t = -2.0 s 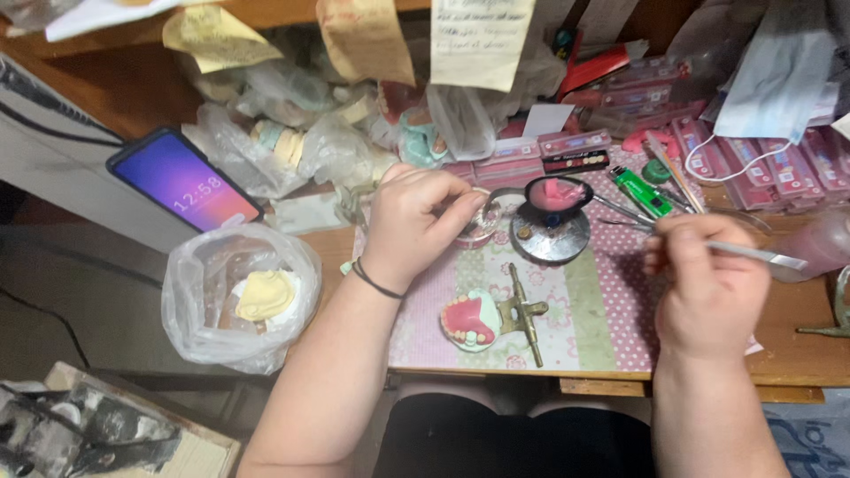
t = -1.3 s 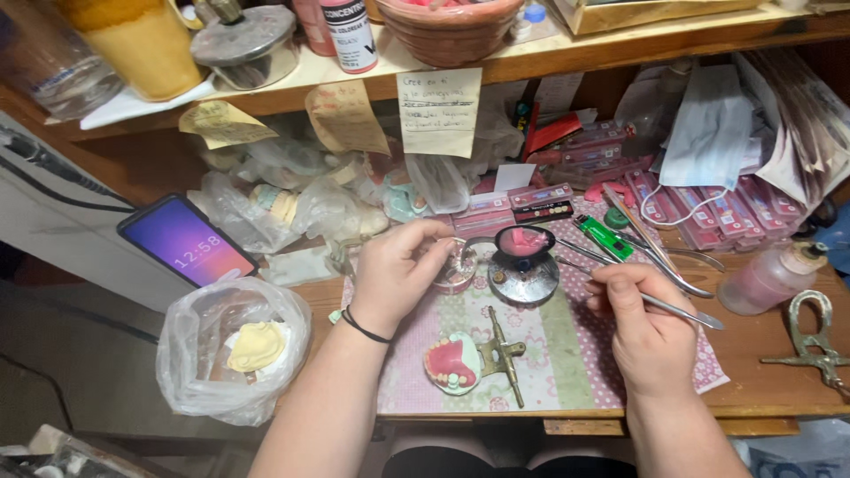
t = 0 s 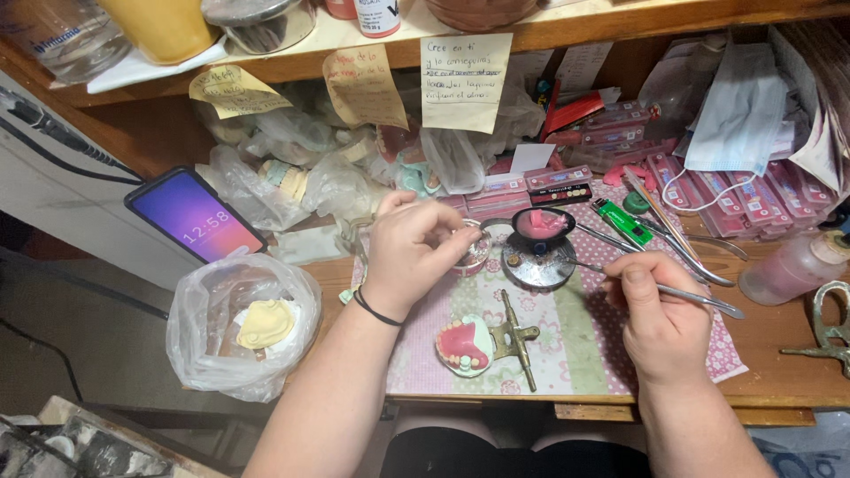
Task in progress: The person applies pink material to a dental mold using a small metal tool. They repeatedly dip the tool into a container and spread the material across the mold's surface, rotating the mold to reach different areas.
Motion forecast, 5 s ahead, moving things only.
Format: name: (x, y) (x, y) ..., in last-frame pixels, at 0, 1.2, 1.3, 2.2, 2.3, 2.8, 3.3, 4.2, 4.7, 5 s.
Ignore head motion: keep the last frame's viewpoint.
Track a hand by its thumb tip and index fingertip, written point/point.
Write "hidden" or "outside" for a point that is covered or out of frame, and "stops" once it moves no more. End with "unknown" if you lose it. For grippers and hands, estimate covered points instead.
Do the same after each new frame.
left hand: (477, 232)/(458, 236) (426, 225)/(449, 194) (422, 232)/(448, 193) (439, 220)/(457, 201) (430, 231)/(460, 208) (447, 225)/(461, 210) (460, 221)/(460, 219) (459, 220)/(462, 202) (466, 225)/(464, 230) (466, 228)/(463, 220)

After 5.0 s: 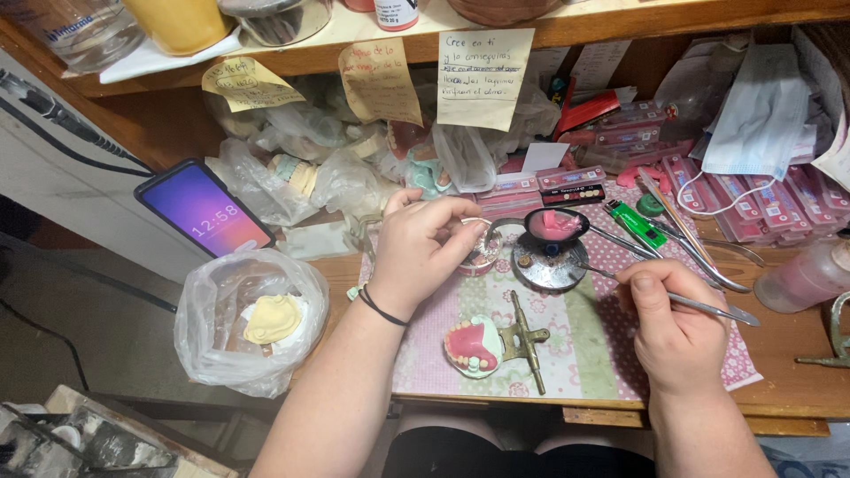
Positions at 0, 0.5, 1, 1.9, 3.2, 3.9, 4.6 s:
left hand: (479, 228)/(476, 220) (479, 227)/(476, 228) (479, 227)/(475, 229) (479, 227)/(475, 231) (479, 228)/(475, 231) (479, 228)/(475, 231) (488, 322)/(476, 270)
right hand: (641, 270)/(622, 281) (603, 272)/(596, 260) stops

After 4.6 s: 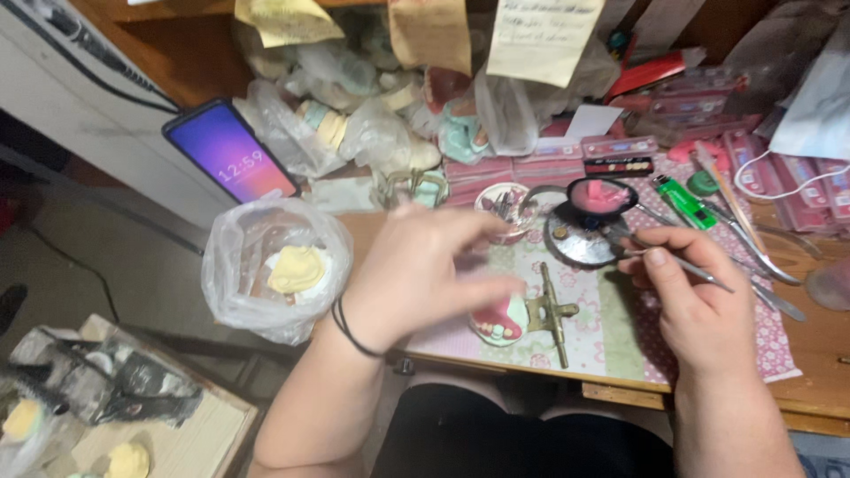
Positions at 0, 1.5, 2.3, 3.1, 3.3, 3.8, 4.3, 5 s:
dental mold with pink wax on brass articulator: (513, 317) (494, 318) (541, 292) (538, 297) (537, 297) (538, 298) (537, 298) (534, 304)
thin pointed metal wax tool: (675, 258) (668, 257) (687, 237) (683, 237) (682, 237) (680, 239) (702, 248) (626, 302)
left hand: (525, 291)/(514, 236) (487, 353)/(484, 288) (542, 334)/(533, 257) (540, 340)/(526, 266) stops
right hand: (651, 250)/(644, 238) (649, 250)/(644, 237) (689, 232)/(676, 224) (684, 236)/(674, 226) (683, 237)/(676, 227) (679, 237)/(672, 227) (696, 247)/(685, 236) (626, 310)/(620, 301)

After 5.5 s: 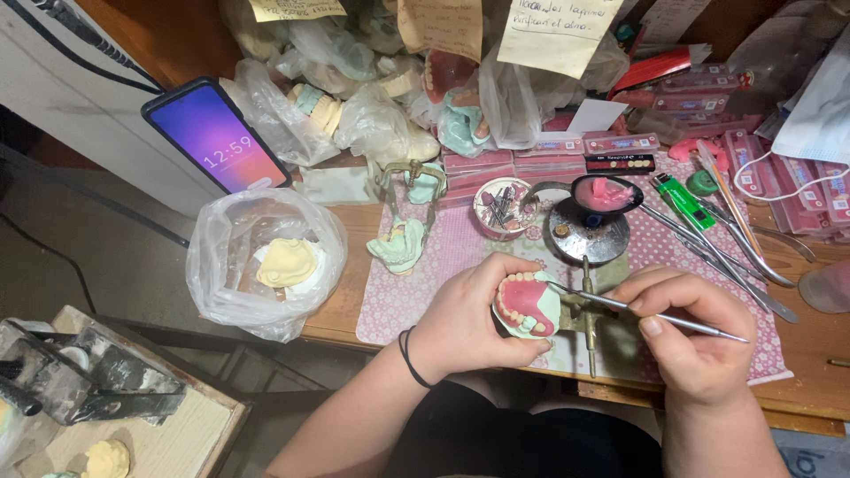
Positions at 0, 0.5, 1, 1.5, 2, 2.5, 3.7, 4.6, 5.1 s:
dental mold with pink wax on brass articulator: (539, 308) (540, 308) (542, 307) (542, 308) (542, 308) (541, 311) (540, 312) (539, 310) (525, 281)
thin pointed metal wax tool: (645, 312) (650, 311) (700, 239) (693, 241) (704, 267) (642, 298) (648, 305) (654, 310) (640, 298)
left hand: (542, 347)/(531, 273) (541, 348)/(533, 273) (540, 347)/(533, 272) (541, 348)/(533, 274) (540, 347)/(533, 273) (537, 348)/(532, 276) (539, 351)/(535, 276) (537, 350)/(534, 274) (535, 326)/(508, 252)
right hand: (644, 319)/(641, 314) (651, 316)/(648, 311) (707, 234)/(693, 227) (698, 236)/(687, 231) (702, 264)/(686, 252) (645, 306)/(639, 294) (657, 315)/(643, 301) (657, 319)/(642, 307) (572, 364)/(613, 320)

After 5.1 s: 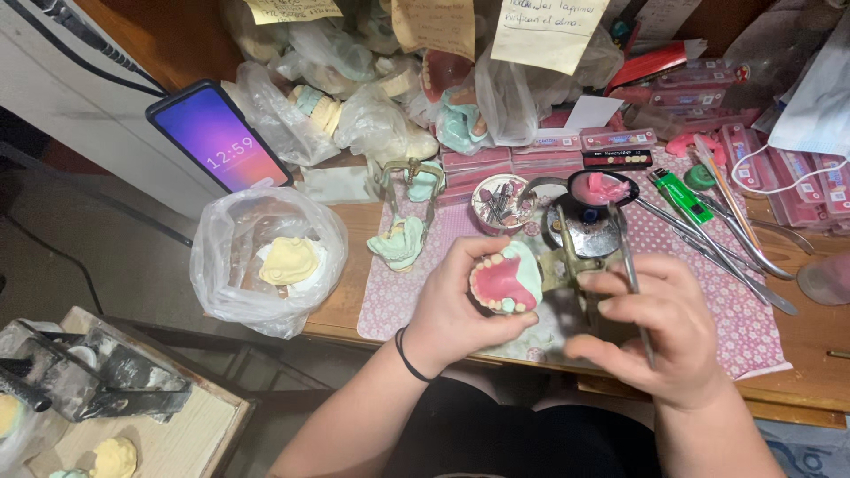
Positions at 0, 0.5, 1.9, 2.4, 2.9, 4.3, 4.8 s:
dental mold with pink wax on brass articulator: (521, 275) (518, 275) (516, 249) (514, 248) (509, 244) stops
thin pointed metal wax tool: (634, 289) (622, 286) (685, 238) (686, 238) (685, 239) (682, 239) (688, 233)
left hand: (532, 318)/(504, 246) (526, 343)/(508, 237) (520, 306)/(501, 229) (520, 302)/(496, 228) (517, 300)/(488, 225) stops
right hand: (568, 356)/(607, 311) (568, 328)/(600, 315) (691, 226)/(664, 224) (693, 228)/(666, 223) (691, 228)/(662, 222) (689, 230)/(660, 224) (702, 229)/(673, 219)

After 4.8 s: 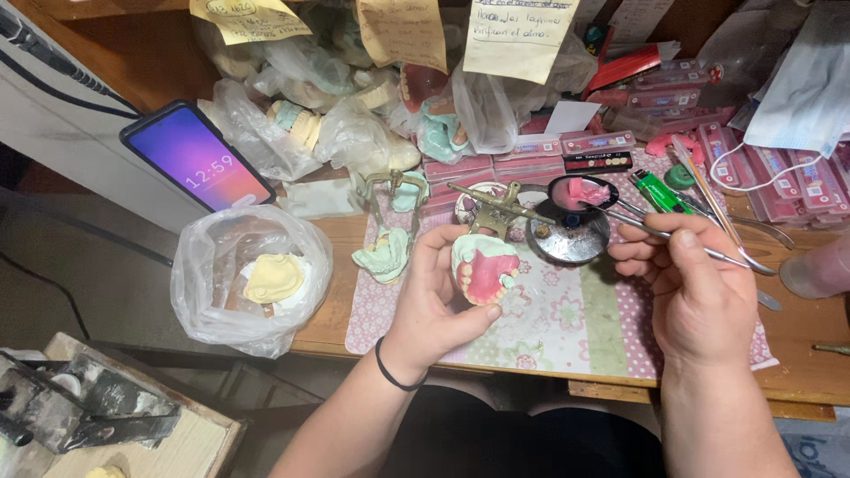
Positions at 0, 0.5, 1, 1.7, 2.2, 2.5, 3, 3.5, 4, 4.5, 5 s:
dental mold with pink wax on brass articulator: (487, 255) (489, 254) (488, 256) (489, 257) (498, 263) (502, 267) (500, 267) (501, 267) (502, 266) (498, 266) (493, 262)
thin pointed metal wax tool: (665, 236) (668, 237) (669, 238) (666, 239) (658, 265) (617, 291) (631, 298) (675, 234) (676, 237) (617, 305) (578, 350)
left hand: (498, 309)/(467, 237) (500, 311)/(469, 238) (500, 311)/(469, 239) (498, 310)/(470, 239) (505, 320)/(481, 243) (507, 325)/(489, 247) (508, 324)/(488, 247) (508, 323)/(484, 248) (512, 325)/(483, 249) (515, 325)/(481, 250) (514, 318)/(477, 250)
right hand: (678, 231)/(651, 222) (680, 232)/(652, 224) (681, 233)/(654, 225) (676, 230)/(650, 226) (675, 264)/(646, 253) (632, 290)/(611, 283) (634, 305)/(619, 294) (693, 219)/(667, 224) (678, 225)/(658, 225) (630, 316)/(610, 300) (574, 362)/(568, 347)

